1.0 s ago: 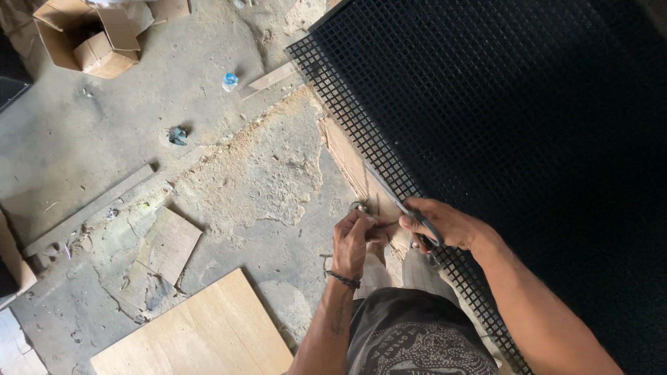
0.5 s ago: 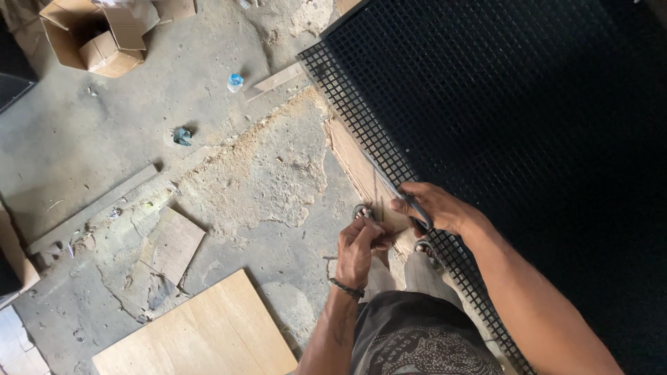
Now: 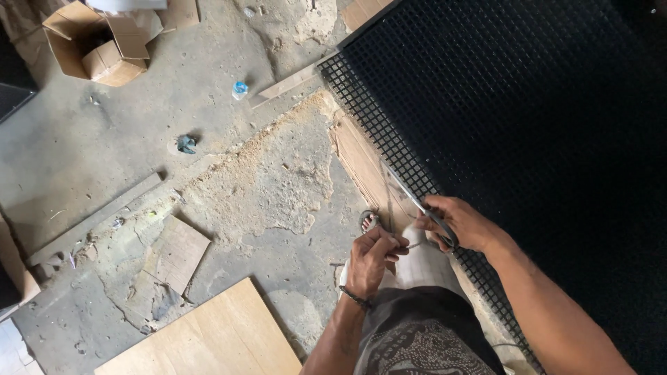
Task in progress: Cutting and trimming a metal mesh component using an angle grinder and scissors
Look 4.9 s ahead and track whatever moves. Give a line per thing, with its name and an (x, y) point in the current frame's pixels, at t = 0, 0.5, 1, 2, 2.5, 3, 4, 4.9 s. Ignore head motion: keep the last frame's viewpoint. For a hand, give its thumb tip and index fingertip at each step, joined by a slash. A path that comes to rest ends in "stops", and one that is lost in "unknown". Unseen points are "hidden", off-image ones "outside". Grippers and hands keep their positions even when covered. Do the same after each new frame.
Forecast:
large metal scissors: (422, 207) (413, 191) (407, 184) (421, 190) (424, 191) (425, 194) (401, 173) (391, 164)
thin black mesh strip: (406, 247) (400, 243) (399, 241) (380, 179) (372, 154) (371, 155) (362, 146) (358, 145)
left hand: (392, 242)/(396, 247) (379, 239)/(384, 244) (375, 243)/(384, 245) (366, 151)/(358, 153) (369, 150)/(370, 153) (367, 150)/(367, 155) (362, 151)/(365, 157) (360, 151)/(363, 157)
right hand: (414, 223)/(422, 222) (405, 197)/(410, 205) (402, 200)/(412, 204) (416, 201)/(410, 204) (422, 200)/(412, 200) (426, 205)/(414, 202) (397, 183)/(396, 190) (387, 179)/(391, 181)

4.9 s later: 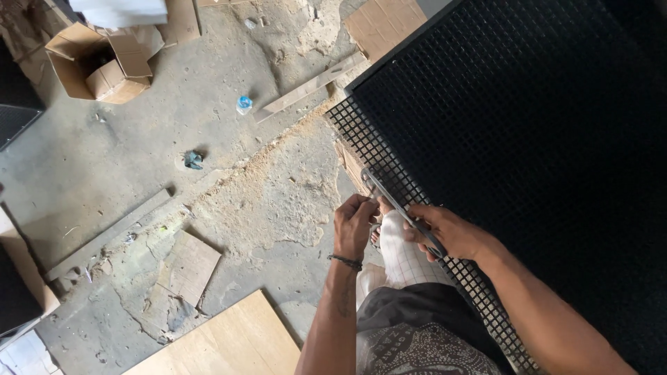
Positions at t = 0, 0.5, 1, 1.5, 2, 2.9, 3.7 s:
large metal scissors: (406, 215) (391, 196) (388, 193) (382, 184) (373, 172) (360, 158) (358, 160)
thin black mesh strip: (372, 194) (363, 196) (362, 198) (356, 198) (356, 197) (349, 198) (346, 200)
left hand: (374, 201)/(377, 207) (363, 204)/(367, 209) (362, 205)/(365, 210) (351, 207)/(352, 211) (355, 212)/(357, 215) (348, 213)/(349, 218) (339, 218)/(343, 222)
right hand: (403, 232)/(406, 230) (384, 208)/(392, 213) (380, 209)/(389, 208) (373, 194)/(383, 201) (359, 185)/(371, 188) (344, 166)/(359, 171) (350, 174)/(360, 174)

